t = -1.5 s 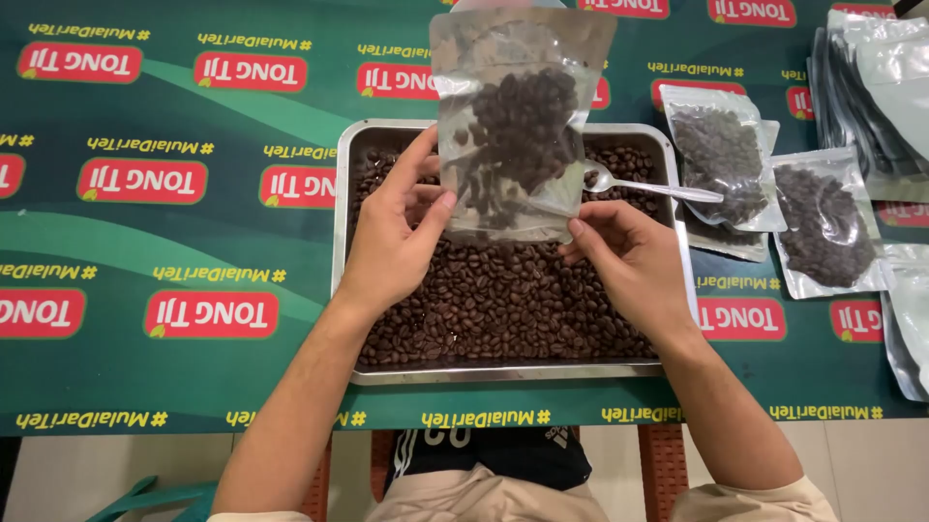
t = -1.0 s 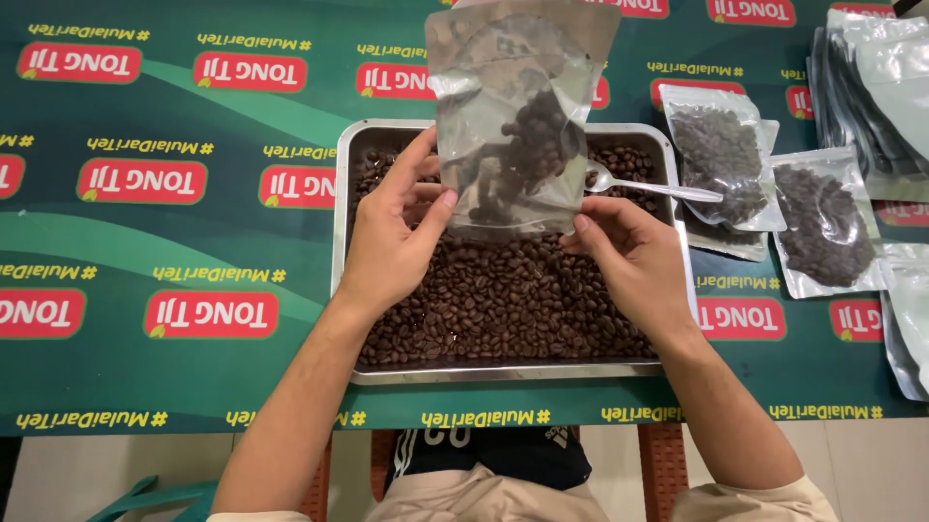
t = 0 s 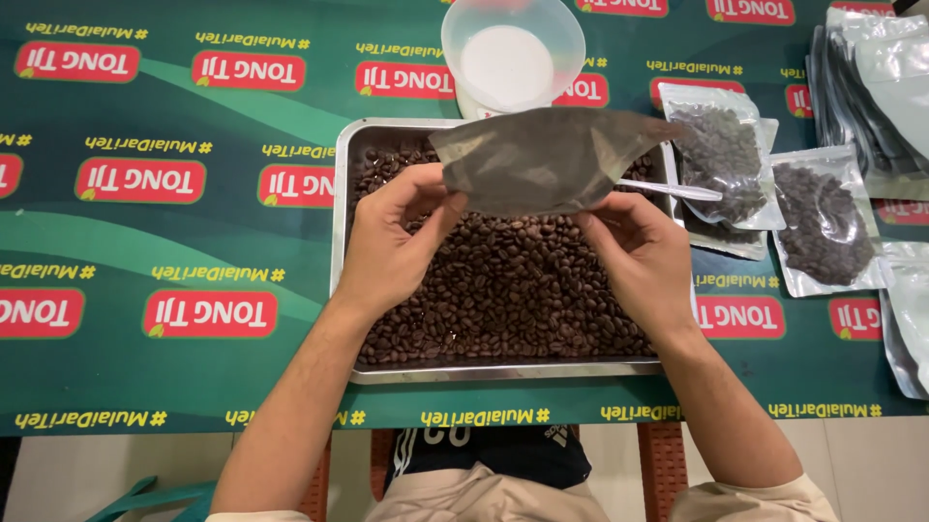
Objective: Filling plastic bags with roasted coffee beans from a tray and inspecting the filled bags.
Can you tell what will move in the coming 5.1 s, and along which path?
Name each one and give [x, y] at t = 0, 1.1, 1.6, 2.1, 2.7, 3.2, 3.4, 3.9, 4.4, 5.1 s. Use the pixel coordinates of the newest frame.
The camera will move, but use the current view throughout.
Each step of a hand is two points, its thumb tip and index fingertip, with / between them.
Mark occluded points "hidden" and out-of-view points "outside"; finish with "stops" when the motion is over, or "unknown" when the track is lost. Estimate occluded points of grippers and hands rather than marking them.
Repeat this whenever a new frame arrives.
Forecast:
clear-front silver zip pouch: [540, 160] [585, 192] [560, 221] [518, 260] [547, 211] [527, 148] [521, 148] [522, 145] [530, 158] [546, 176]
left hand: [462, 195]/[472, 176] [496, 239]/[494, 206] [493, 241]/[488, 198] [470, 214]/[460, 220] [499, 231]/[492, 228] [485, 236]/[480, 251] [510, 248]/[470, 277] [500, 234]/[449, 275] [507, 242]/[482, 244] [510, 271]/[505, 276]
right hand: [582, 217]/[584, 200] [615, 218]/[613, 216] [632, 196]/[617, 210] [552, 245]/[541, 227] [595, 206]/[586, 211] [563, 230]/[557, 227] [551, 244]/[551, 239] [588, 229]/[559, 232] [565, 244]/[547, 224] [550, 239]/[553, 235]

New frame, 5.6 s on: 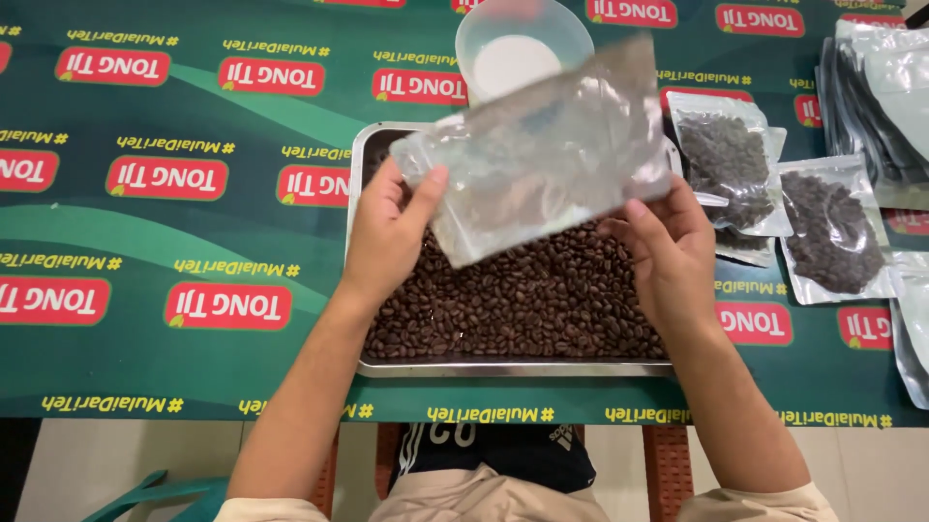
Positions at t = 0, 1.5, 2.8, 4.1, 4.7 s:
clear-front silver zip pouch: [537, 157] [526, 316] [541, 297] [539, 362] [553, 342]
left hand: [445, 166]/[450, 166] [497, 240]/[468, 257] [501, 227]/[482, 253] [520, 284]/[519, 282] [515, 268]/[511, 266]
right hand: [631, 201]/[635, 182] [559, 242]/[565, 257] [592, 221]/[575, 235] [541, 286]/[538, 289] [553, 258]/[554, 269]

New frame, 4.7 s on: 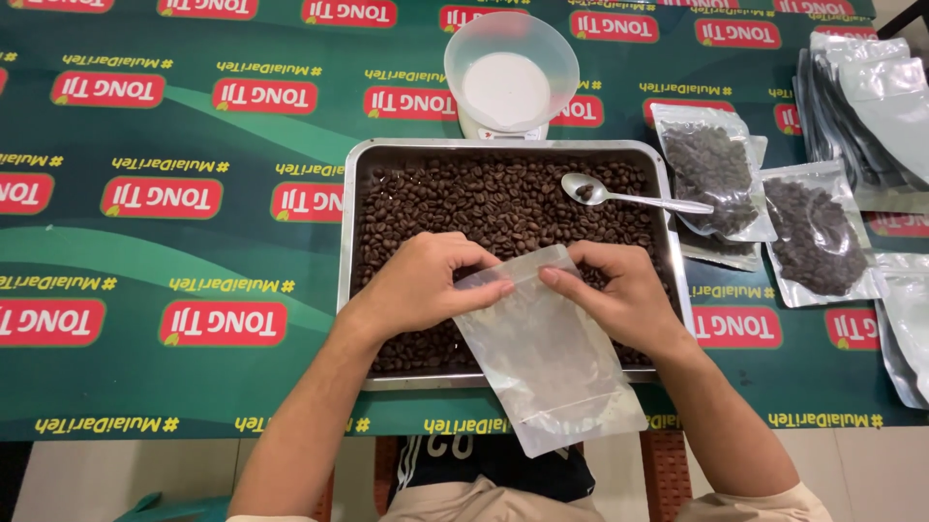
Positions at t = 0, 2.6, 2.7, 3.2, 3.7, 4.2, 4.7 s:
clear-front silver zip pouch: [547, 352] [920, 334] stops
clear-front silver zip pouch: [814, 235] [814, 235] [814, 235] [812, 232] [925, 319] [624, 428] [576, 384]
left hand: [508, 280]/[504, 278] [906, 391]/[878, 360] [892, 373]/[876, 335] [801, 348]/[808, 304] [761, 383]/[732, 294] [610, 454]/[609, 415] [562, 392]/[547, 333]

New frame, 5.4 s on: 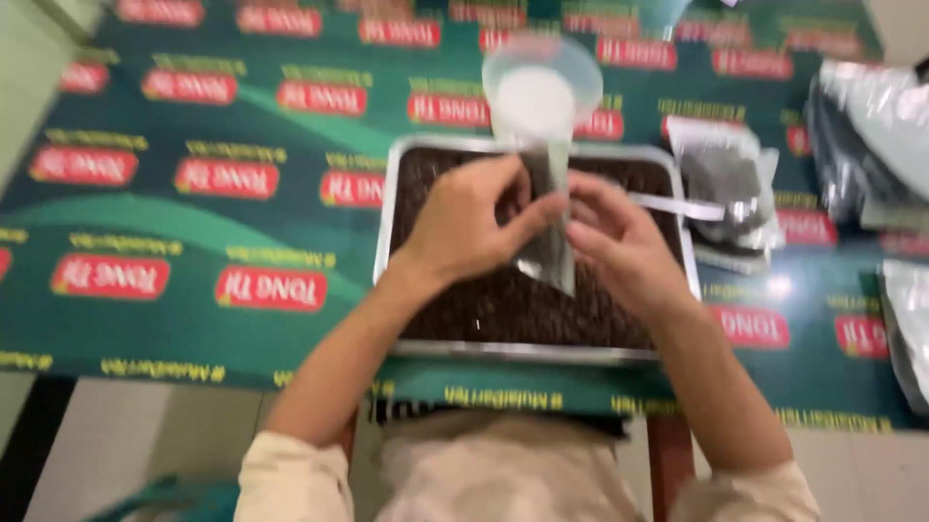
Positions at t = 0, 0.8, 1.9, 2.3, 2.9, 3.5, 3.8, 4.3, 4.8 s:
clear-front silver zip pouch: [546, 215] [530, 251] [531, 251] [525, 248] [524, 247] [513, 253] [511, 253] [511, 251] [540, 249]
left hand: [564, 210]/[519, 212] [566, 267]/[524, 252] [573, 272]/[534, 278] [562, 267]/[544, 275] [561, 265]/[527, 282] [553, 270]/[522, 291] [556, 267]/[525, 293] [550, 269]/[522, 286] [519, 253]/[497, 273]
right hand: [564, 235]/[561, 193] [557, 283]/[554, 257] [562, 273]/[550, 284] [564, 268]/[560, 283] [562, 268]/[554, 278] [551, 278]/[557, 293] [555, 276]/[564, 291] [560, 274]/[564, 288] [600, 251]/[601, 266]

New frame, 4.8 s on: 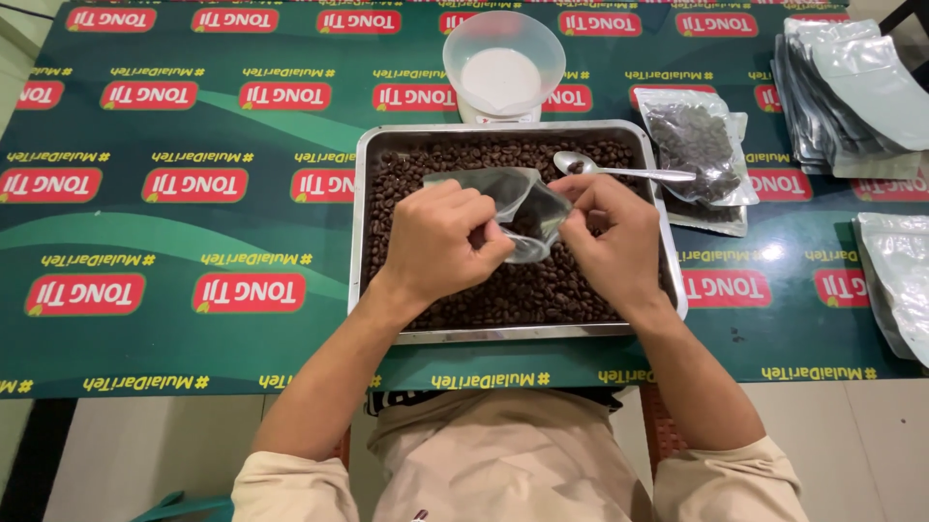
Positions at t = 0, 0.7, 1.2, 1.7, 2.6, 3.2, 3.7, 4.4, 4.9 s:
clear-front silver zip pouch: [502, 212] [507, 230] [536, 197] [534, 144] [476, 131] [465, 124] [477, 113] [455, 115] [463, 107]
left hand: [490, 222]/[469, 243] [531, 238]/[503, 236] [526, 261]/[485, 121] [467, 173]/[434, 116] [418, 135]/[389, 113] [407, 127]/[381, 101] [417, 131]/[388, 95] [404, 127]/[374, 93] [448, 153]/[403, 94]
right hand: [574, 213]/[576, 227] [530, 246]/[520, 201] [545, 241]/[565, 178] [571, 195]/[593, 145] [552, 201]/[544, 181] [543, 212]/[531, 194] [562, 197]/[556, 159] [539, 216]/[529, 178] [537, 216]/[532, 173]

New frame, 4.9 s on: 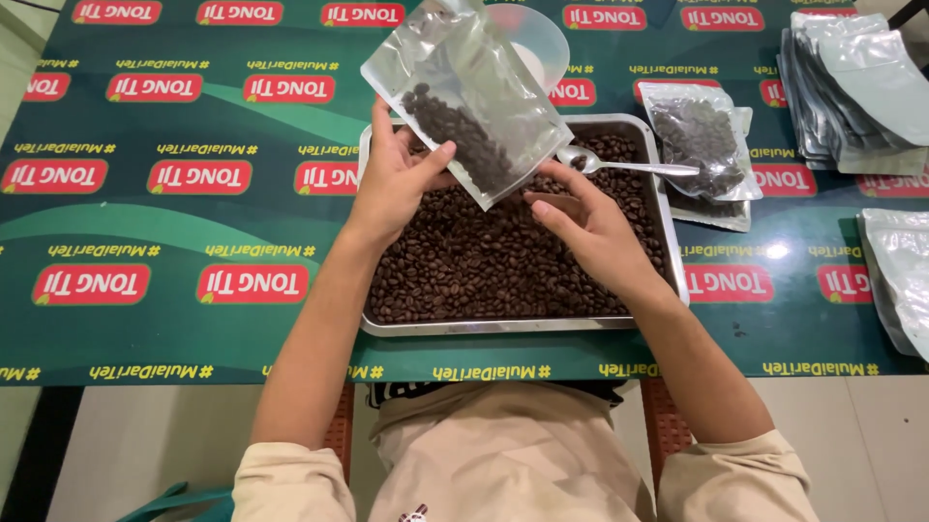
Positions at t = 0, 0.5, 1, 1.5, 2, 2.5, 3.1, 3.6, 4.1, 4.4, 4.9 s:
clear-front silver zip pouch: [464, 99] [460, 97] [449, 85] [467, 89] [463, 89] [472, 104] [533, 127] [519, 117] [520, 114] [544, 104] [520, 88]
left hand: [450, 144]/[406, 86] [444, 135]/[415, 91] [436, 125]/[413, 78] [471, 159]/[441, 96] [472, 161]/[455, 119] [471, 172]/[453, 110] [472, 157]/[472, 145] [473, 162]/[459, 135] [444, 132]/[433, 138] [476, 154]/[469, 150] [449, 137]/[446, 141]
right hand: [538, 208]/[533, 165] [540, 206]/[532, 166] [542, 203]/[536, 168] [542, 200]/[533, 172] [554, 193]/[539, 170] [572, 199]/[628, 67] [574, 153]/[658, 73] [584, 147]/[596, 145] [597, 139]/[594, 140] [622, 128]/[619, 135] [668, 112]/[667, 107]

